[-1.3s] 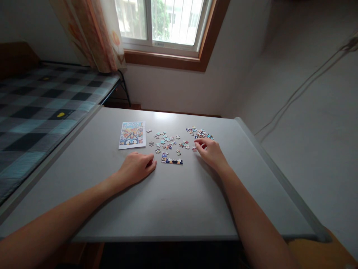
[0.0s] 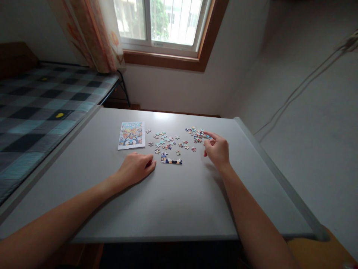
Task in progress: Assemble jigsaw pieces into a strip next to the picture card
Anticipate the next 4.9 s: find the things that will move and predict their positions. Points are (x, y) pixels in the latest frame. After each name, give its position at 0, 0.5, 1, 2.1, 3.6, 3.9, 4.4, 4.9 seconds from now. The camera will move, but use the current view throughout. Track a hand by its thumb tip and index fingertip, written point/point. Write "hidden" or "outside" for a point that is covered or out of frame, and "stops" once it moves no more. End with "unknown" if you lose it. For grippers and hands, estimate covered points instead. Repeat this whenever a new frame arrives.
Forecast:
right hand: (206, 141)/(201, 133) (210, 141)/(205, 131) (207, 133)/(203, 137) (212, 136)/(202, 136) (194, 150)/(193, 149) stops

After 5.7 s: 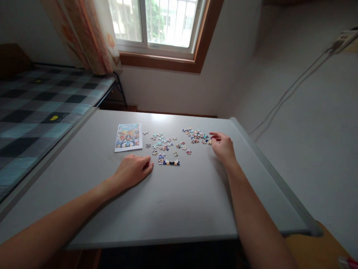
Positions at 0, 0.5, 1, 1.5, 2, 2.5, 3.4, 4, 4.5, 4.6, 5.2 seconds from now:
right hand: (214, 139)/(208, 134) (213, 143)/(205, 136) (216, 145)/(209, 142) (208, 144)/(199, 142) (206, 141)/(203, 135) (207, 140)/(205, 138) (213, 143)/(208, 138) (207, 140)/(206, 136) (203, 142)/(202, 139) (204, 142)/(203, 137) (209, 139)/(210, 134)

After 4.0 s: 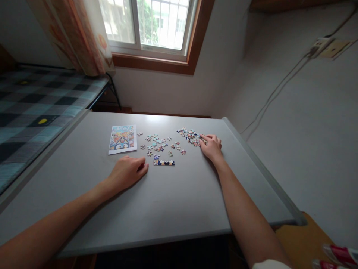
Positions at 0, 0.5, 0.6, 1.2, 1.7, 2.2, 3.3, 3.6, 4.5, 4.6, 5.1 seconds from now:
right hand: (201, 140)/(200, 136) (197, 141)/(196, 139) (198, 141)/(197, 137) (203, 139)/(203, 134) (201, 139)/(201, 134) (190, 144)/(190, 139) (196, 141)/(195, 138) (189, 144)/(188, 137) (199, 138)/(198, 135) (197, 138)/(198, 134) (187, 142)/(187, 135)

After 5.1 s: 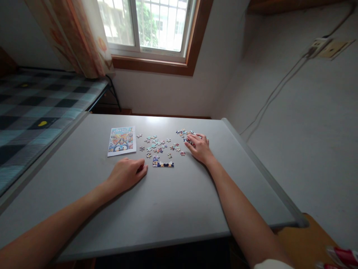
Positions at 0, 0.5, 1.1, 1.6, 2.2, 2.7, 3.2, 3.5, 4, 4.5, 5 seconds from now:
right hand: (186, 143)/(186, 136) (194, 139)/(195, 131) (208, 139)/(203, 135) (215, 141)/(208, 139) (211, 142)/(206, 139) (207, 143)/(200, 139) (200, 145)/(192, 139) (203, 143)/(196, 138) (203, 142)/(197, 139) stops

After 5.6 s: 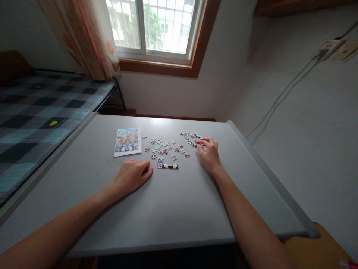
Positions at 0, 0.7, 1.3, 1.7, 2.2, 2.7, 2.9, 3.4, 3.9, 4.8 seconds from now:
right hand: (199, 145)/(195, 143) (188, 149)/(183, 147) (186, 149)/(182, 148) (187, 148)/(183, 147) (184, 150)/(180, 150) (186, 150)/(181, 149) (186, 149)/(182, 149) (188, 150)/(183, 148) (188, 150)/(183, 150) (197, 145)/(192, 144)

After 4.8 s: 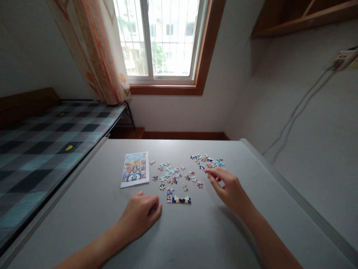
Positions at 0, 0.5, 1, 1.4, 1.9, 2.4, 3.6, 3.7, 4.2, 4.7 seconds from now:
left hand: (159, 205)/(153, 212) (159, 204)/(153, 212) (161, 202)/(156, 209) (160, 205)/(152, 214) (160, 206)/(152, 215) (136, 181)/(133, 168) (149, 196)/(147, 179) (150, 196)/(149, 180) (142, 189)/(138, 181) (147, 198)/(139, 195)
right hand: (209, 175)/(204, 173) (207, 177)/(201, 175) (199, 181)/(194, 180) (198, 182)/(192, 182) (196, 184)/(191, 184) (198, 182)/(193, 182) (194, 185)/(190, 185) stops

